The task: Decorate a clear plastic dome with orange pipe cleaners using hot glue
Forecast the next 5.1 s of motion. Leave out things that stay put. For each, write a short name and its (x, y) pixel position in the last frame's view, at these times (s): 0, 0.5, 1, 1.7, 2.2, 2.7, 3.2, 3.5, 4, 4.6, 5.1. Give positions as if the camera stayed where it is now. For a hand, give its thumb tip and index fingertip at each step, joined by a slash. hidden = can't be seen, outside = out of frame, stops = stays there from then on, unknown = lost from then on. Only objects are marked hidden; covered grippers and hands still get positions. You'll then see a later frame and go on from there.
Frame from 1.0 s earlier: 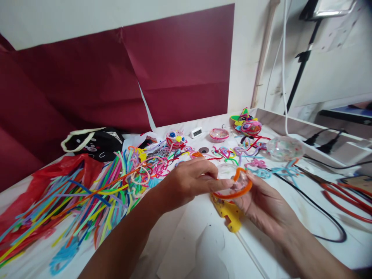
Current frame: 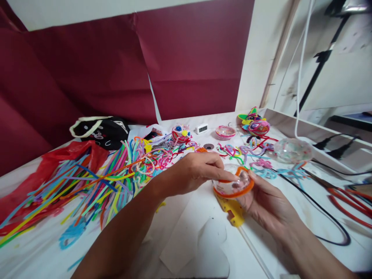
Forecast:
clear plastic dome with orange pipe cleaner: (234, 181) (233, 183) (235, 183) (239, 182) (236, 180) (231, 180) (232, 184) (232, 186) (231, 188) (223, 180) (213, 182)
left hand: (220, 173)/(237, 183) (222, 182)/(237, 184) (221, 184)/(242, 183) (224, 183)/(245, 180) (221, 181)/(242, 178) (222, 183)/(240, 181) (223, 188)/(243, 182) (222, 192)/(244, 181) (226, 197)/(247, 184) (214, 188)/(232, 175) (203, 195)/(221, 181)
right hand: (246, 175)/(243, 169) (246, 176)/(243, 170) (248, 174)/(246, 171) (251, 172)/(248, 170) (248, 172)/(243, 171) (242, 173)/(235, 167) (244, 175)/(240, 171) (242, 175)/(238, 171) (240, 177)/(236, 172) (233, 171)/(226, 167) (221, 172)/(219, 175)

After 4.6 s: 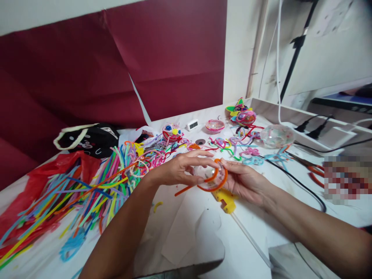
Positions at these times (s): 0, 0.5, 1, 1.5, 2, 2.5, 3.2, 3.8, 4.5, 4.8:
clear plastic dome with orange pipe cleaner: (210, 174) (202, 177) (204, 182) (204, 184) (204, 181) (198, 176) (204, 174) stops
left hand: (203, 183)/(218, 168) (194, 190)/(209, 175) (194, 196)/(209, 182) (194, 196)/(209, 182) (196, 194)/(207, 178) (194, 188)/(201, 172) (204, 186)/(209, 168) (209, 186)/(211, 168) stops
right hand: (220, 164)/(213, 161) (210, 167)/(208, 169) (210, 172)/(212, 178) (212, 171)/(212, 178) (215, 166)/(213, 174) (214, 180)/(206, 171) (211, 186)/(205, 170) (208, 183)/(206, 170) (207, 186)/(208, 172) (208, 184)/(209, 173)

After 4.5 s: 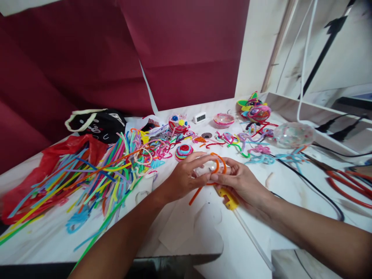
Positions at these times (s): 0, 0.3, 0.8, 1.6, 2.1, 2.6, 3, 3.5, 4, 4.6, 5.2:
clear plastic dome with orange pipe cleaner: (210, 167) (211, 167) (212, 166) (217, 160) (224, 153) (230, 150) (230, 150) (231, 149) (230, 149) (229, 150) (226, 151)
left hand: (213, 177)/(218, 160) (213, 177)/(219, 159) (213, 179)/(220, 157) (209, 176)/(205, 177) (213, 169)/(213, 171) (218, 164)/(219, 169) (222, 162)/(219, 166) (223, 159)/(219, 162) (224, 159)/(217, 161) (224, 158)/(210, 156) (221, 158)/(204, 151)
right hand: (211, 178)/(213, 164) (212, 176)/(214, 166) (214, 173)/(214, 166) (220, 166)/(220, 160) (227, 159)/(228, 154) (235, 153)/(233, 148) stops

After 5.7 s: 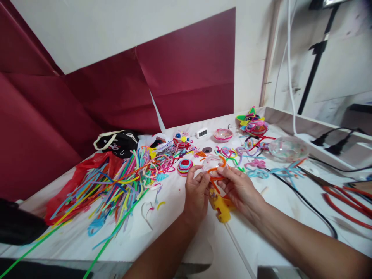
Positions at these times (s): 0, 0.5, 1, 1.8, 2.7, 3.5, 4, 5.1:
clear plastic dome with orange pipe cleaner: (214, 168) (213, 168) (212, 169) (213, 169) (210, 167) (206, 168) (204, 170) (201, 171)
left hand: (209, 174)/(202, 168) (210, 174)/(209, 168) (209, 174)/(208, 170) (207, 174)/(207, 170) (202, 172)/(201, 167) (200, 173)/(196, 164) (198, 174)/(195, 165) (197, 174)/(193, 166)
right hand: (218, 169)/(221, 168) (217, 169)/(219, 167) (216, 170)/(219, 170) (215, 172)/(217, 168) (220, 170)/(218, 170) (210, 174)/(211, 176) (205, 176)/(208, 179) (199, 188)/(203, 190)

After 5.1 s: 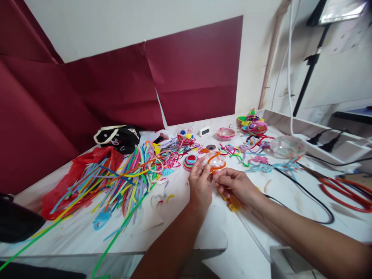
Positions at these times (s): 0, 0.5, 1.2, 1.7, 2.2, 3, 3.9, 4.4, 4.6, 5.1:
clear plastic dome with orange pipe cleaner: (214, 162) (213, 161) (208, 154) (210, 155) (214, 155) (231, 168) (230, 169) (226, 166) (225, 165) (222, 165)
left hand: (211, 165)/(205, 158) (208, 163)/(201, 157) (199, 161)/(192, 153) (201, 161)/(194, 153) (205, 161)/(197, 151) (218, 171)/(210, 150) (218, 171)/(212, 152) (216, 169)/(210, 153) (214, 169)/(209, 153) (212, 168)/(209, 160)
right hand: (214, 176)/(217, 179) (225, 176)/(225, 184) (251, 196)/(239, 192) (245, 198)/(232, 192) (241, 178)/(233, 168) (244, 154)/(247, 164) (240, 160)/(239, 167) (236, 162)/(238, 165) (234, 160)/(234, 164) (229, 161)/(230, 165)

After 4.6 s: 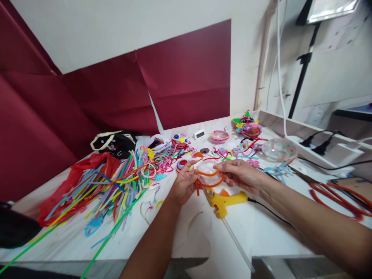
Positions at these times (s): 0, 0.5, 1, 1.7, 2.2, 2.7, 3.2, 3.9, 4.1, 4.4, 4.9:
clear plastic dome with orange pipe cleaner: (209, 173) (207, 172) (205, 170) (199, 167) (188, 173) (191, 168) (204, 164) (205, 163) (201, 162) (202, 159) (202, 160)
left hand: (198, 176)/(196, 160) (198, 175)/(196, 167) (197, 174)/(194, 167) (191, 171)/(188, 166) (180, 179)/(179, 173) (184, 172)/(183, 169) (198, 165)/(197, 162) (198, 165)/(197, 162) (194, 164)/(194, 161) (195, 162)/(194, 159) (196, 162)/(195, 159)
right hand: (216, 168)/(218, 171) (214, 168)/(216, 171) (211, 166)/(214, 170) (204, 163)/(208, 167) (192, 171)/(195, 174) (194, 167)/(195, 167) (208, 163)/(209, 163) (209, 162)/(211, 163) (205, 161)/(207, 162) (206, 157)/(208, 156) (207, 157)/(208, 157)

